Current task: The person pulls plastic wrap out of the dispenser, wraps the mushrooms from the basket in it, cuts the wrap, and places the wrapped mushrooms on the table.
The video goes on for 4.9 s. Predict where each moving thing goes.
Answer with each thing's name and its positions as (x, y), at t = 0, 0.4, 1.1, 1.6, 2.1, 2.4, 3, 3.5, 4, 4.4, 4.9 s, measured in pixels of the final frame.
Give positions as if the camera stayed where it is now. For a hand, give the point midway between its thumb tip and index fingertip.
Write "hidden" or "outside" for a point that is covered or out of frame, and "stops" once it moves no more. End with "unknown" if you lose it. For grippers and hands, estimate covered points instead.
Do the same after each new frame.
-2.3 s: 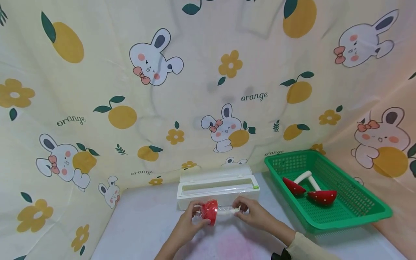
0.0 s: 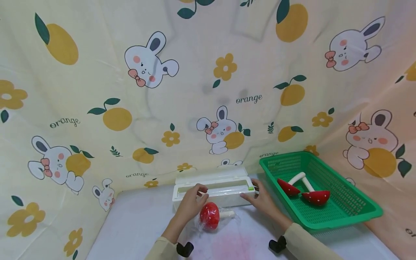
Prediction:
green slide cutter: (251, 188) (251, 188) (251, 188) (251, 188) (251, 189) (252, 189) (251, 189) (251, 189) (249, 189) (245, 189) (229, 191)
left hand: (212, 192) (217, 189) (243, 186) (247, 184) (251, 186) (253, 187) (253, 187) (252, 188) (250, 190) (246, 190) (231, 192)

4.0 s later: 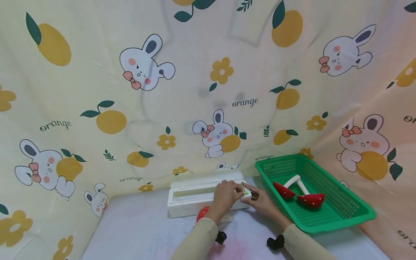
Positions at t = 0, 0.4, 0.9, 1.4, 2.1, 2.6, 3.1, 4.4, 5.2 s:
green slide cutter: (245, 192) (241, 193) (225, 195) (213, 196) (209, 197) (188, 199) (179, 201) hidden hidden
left hand: (246, 193) (242, 193) (227, 195) (215, 197) (209, 198) (191, 200) (181, 202) (189, 202) (192, 209)
right hand: (246, 191) (246, 191) (246, 190) (245, 190) (245, 190) (245, 190) (245, 190) (245, 191) (245, 207)

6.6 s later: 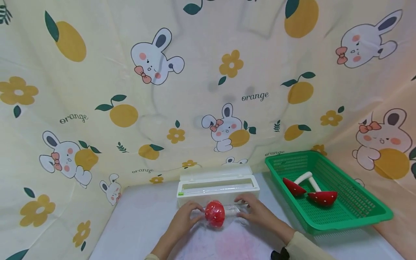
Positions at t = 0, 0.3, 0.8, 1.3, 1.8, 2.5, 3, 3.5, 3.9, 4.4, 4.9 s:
left hand: (207, 214) (208, 211) (208, 210) (207, 208) (209, 210) (210, 208) (206, 202) (210, 204) (208, 206) (205, 205) (205, 206)
right hand: (240, 208) (234, 211) (235, 215) (235, 216) (238, 214) (239, 210) (236, 210) (234, 212) stops

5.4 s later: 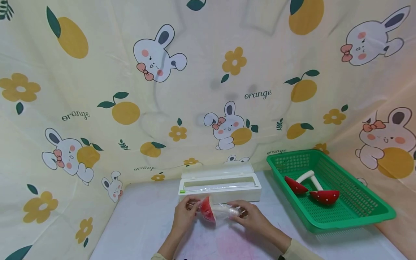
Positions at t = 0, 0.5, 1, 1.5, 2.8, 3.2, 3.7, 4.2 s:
red and white toy mushroom in plastic wrap: (212, 210) (213, 209) (213, 213) (213, 208) (201, 203) (195, 202) (176, 197) (165, 193)
left hand: (204, 201) (206, 203) (206, 205) (207, 200) (198, 203) (192, 199) (174, 192) (164, 189)
right hand: (233, 211) (234, 209) (233, 213) (233, 215) (218, 216) (215, 220) (232, 207) (248, 189)

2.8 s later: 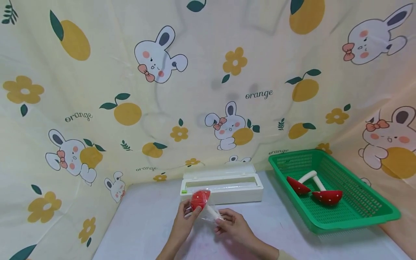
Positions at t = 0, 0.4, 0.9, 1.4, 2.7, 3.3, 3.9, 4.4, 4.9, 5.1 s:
red and white toy mushroom in plastic wrap: (203, 203) (196, 204) (176, 198) (165, 195) (169, 192) (169, 189) (164, 191) stops
left hand: (200, 203) (193, 199) (176, 193) (166, 189) (169, 184) (177, 180) (196, 187) (198, 189) (196, 187) (195, 185)
right hand: (220, 216) (216, 220) (234, 207) (250, 189) (249, 182) (249, 182) (251, 181) stops

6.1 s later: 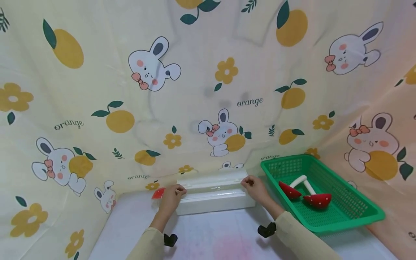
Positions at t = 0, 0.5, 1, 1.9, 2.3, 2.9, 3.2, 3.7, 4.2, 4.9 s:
clear plastic wrap sheet: (214, 188) (214, 187) (214, 183) (214, 181) (213, 179) (213, 176) (213, 174) (212, 172) (213, 170) (212, 168)
left hand: (190, 191) (190, 187) (189, 182) (187, 173) (186, 170) (185, 164) (184, 162) (183, 158) (182, 154) (180, 149)
right hand: (246, 182) (246, 179) (246, 174) (247, 165) (248, 162) (248, 155) (249, 153) (249, 148) (250, 144) (250, 139)

